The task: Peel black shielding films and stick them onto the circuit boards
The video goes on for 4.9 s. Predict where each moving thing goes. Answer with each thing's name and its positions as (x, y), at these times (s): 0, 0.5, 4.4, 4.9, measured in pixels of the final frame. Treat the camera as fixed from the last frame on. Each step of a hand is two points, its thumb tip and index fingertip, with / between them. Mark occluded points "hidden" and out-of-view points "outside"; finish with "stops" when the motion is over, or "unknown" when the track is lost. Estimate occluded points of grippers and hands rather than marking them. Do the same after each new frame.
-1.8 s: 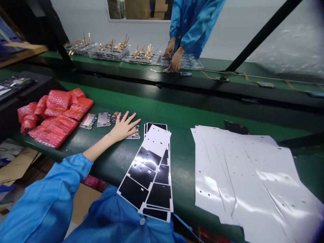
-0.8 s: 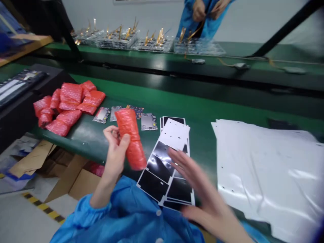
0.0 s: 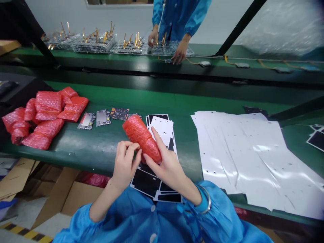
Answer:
red bubble-wrap packet: (142, 138) (139, 148) hidden hidden
left hand: (139, 150)/(141, 149) (121, 121)/(110, 131) (102, 149)/(103, 136) (126, 141)/(127, 127)
right hand: (147, 155)/(151, 128) (151, 165)/(141, 138) unknown

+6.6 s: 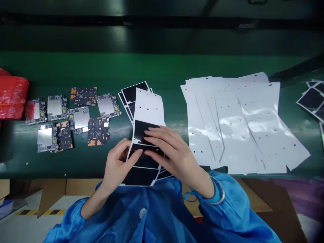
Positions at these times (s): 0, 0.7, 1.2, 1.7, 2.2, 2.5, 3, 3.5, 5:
circuit board: (98, 131) (98, 131) (98, 131) (106, 133) (112, 144) (110, 142) (116, 148) (127, 154) hidden
white film backing sheet: (145, 137) (152, 129) (154, 138) stops
black shielding film: (146, 132) (168, 126) (134, 147) (162, 130) (164, 133) (168, 135) (156, 155) (143, 159) hidden
black shielding film: (144, 157) (147, 151) (152, 152) stops
black shielding film: (140, 176) (144, 170) stops
left hand: (141, 149)/(140, 152) (139, 145)/(134, 140) (145, 157)/(147, 149) (113, 142)/(101, 129) (104, 145)/(118, 132) (105, 143)/(117, 132) (124, 157)/(120, 133) (143, 181)/(109, 121) unknown
right hand: (144, 154)/(141, 139) (181, 126)/(176, 131) (159, 138)/(157, 132) (173, 132)/(178, 133) (173, 134)/(178, 135) (177, 135)/(179, 135) (168, 148)/(172, 148) (164, 156)/(171, 157) (160, 144)/(161, 129)

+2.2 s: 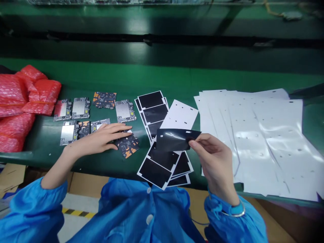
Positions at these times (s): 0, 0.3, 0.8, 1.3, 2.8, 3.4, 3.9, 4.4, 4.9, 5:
circuit board: (127, 144) (125, 143) (139, 146) (155, 150) hidden (168, 74) stops
white film backing sheet: (169, 144) (169, 144) (169, 144) (169, 144) (169, 144) (172, 135) (164, 133) (163, 130) stops
black shielding film: (177, 140) (182, 142) (171, 159) (159, 160) hidden (168, 74) stops
black shielding film: (163, 157) (163, 157) (163, 157) (163, 157) (163, 157) (165, 147) (161, 147) (186, 135) (158, 144) (167, 138)
black shielding film: (154, 173) (154, 173) (154, 173) (154, 173) (154, 173) (157, 164) (160, 166) stops
left hand: (117, 144)/(132, 134) (119, 143)/(131, 134) (140, 157)/(141, 134) (161, 179)/(141, 121) unknown
right hand: (188, 141)/(192, 143) (193, 142)/(193, 143) (184, 152)/(189, 153) (181, 159)/(190, 159) (174, 148)/(176, 135) (160, 162)/(170, 126) (164, 157)/(161, 157) (193, 142)/(192, 143) (173, 144)/(178, 149) (180, 142)/(184, 146)

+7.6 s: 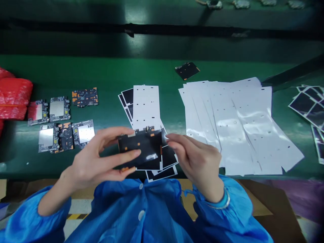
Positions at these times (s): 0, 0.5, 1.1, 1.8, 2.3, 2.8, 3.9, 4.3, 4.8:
circuit board: (140, 148) (222, 61) stops
circuit board: (84, 133) (84, 133) (84, 133) (84, 133) (84, 133) (85, 133) (142, 139) (139, 147) (140, 148)
white film backing sheet: (147, 118) (147, 122) (151, 118) (149, 122) (149, 125) stops
black shielding film: (141, 149) (222, 61) stops
black shielding film: hidden (152, 149) (146, 146) (152, 147) (133, 146) (153, 141) (134, 164) (144, 162) (146, 161)
left hand: (139, 161)/(135, 141) (130, 134)/(130, 131) (138, 158)/(140, 163) (137, 158)/(132, 167) (145, 171)/(144, 149) (108, 143)/(96, 128) (139, 170)/(122, 150) (143, 183)/(118, 144) (142, 182)/(123, 143)
right hand: (167, 143)/(163, 140) (146, 159)/(147, 128) (148, 158)/(142, 157) (162, 142)/(161, 149) (153, 153)/(145, 150) (164, 141)/(168, 144) (159, 154)/(166, 159) (166, 159)/(174, 162) (166, 159)/(176, 162)

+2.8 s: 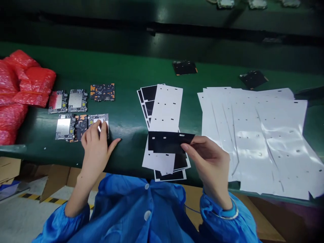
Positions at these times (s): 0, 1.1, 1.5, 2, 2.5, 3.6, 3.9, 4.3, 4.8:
circuit board: (99, 126) (168, 143) (171, 153) (173, 152) (170, 151) (178, 58) stops
white film backing sheet: (149, 107) (149, 107) (149, 107) (149, 107) (149, 107) (155, 147) (156, 146) (163, 151) (165, 154)
black shielding film: (170, 142) (161, 163) (169, 163) (172, 163) (173, 158) (178, 58) stops
black shielding film: (149, 92) (149, 92) (149, 92) (149, 92) (149, 92) (156, 108) (156, 107) (175, 112) (176, 117)
left hand: (120, 139)/(110, 123) (157, 170)/(144, 147) (162, 184)/(148, 141) (161, 183)/(152, 140) (158, 177)/(160, 164) (144, 133)/(150, 117) (145, 123)/(142, 121) (160, 135)/(157, 138) (165, 140)/(167, 146)
right hand: (180, 144)/(185, 148) (182, 157)/(192, 163) (187, 163)/(199, 168) (188, 163)/(200, 168) (184, 159)/(196, 167) (152, 158)/(165, 122) (157, 146)/(166, 123) (174, 137)/(164, 130) (171, 135)/(164, 140)

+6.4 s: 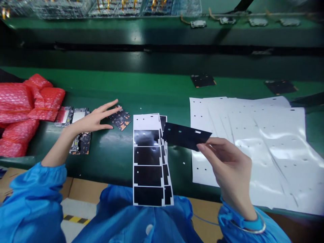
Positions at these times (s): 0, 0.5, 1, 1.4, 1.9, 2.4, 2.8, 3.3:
circuit board: (120, 119) (120, 128) hidden hidden hidden (171, 151) (178, 82) (178, 82)
white film backing sheet: (148, 158) (148, 158) (148, 158) (148, 158) (148, 158) (148, 158) (148, 157) (155, 156)
black shielding film: (186, 136) (185, 148) (161, 164) (168, 163) (171, 165) (174, 152) (178, 82) (178, 82)
left hand: (115, 125)/(121, 108) (118, 138)/(113, 119) (153, 179)/(142, 137) (146, 180)/(137, 136) (151, 181)/(139, 139) (152, 164)/(161, 154) (157, 107)/(151, 89) (148, 154)/(147, 156)
right hand: (197, 145)/(202, 146) (195, 149)/(202, 154) (180, 165)/(190, 172) (185, 164)/(196, 172) (185, 165)/(198, 174) (194, 149)/(187, 151) (146, 166)/(147, 137) (159, 153)/(153, 148)

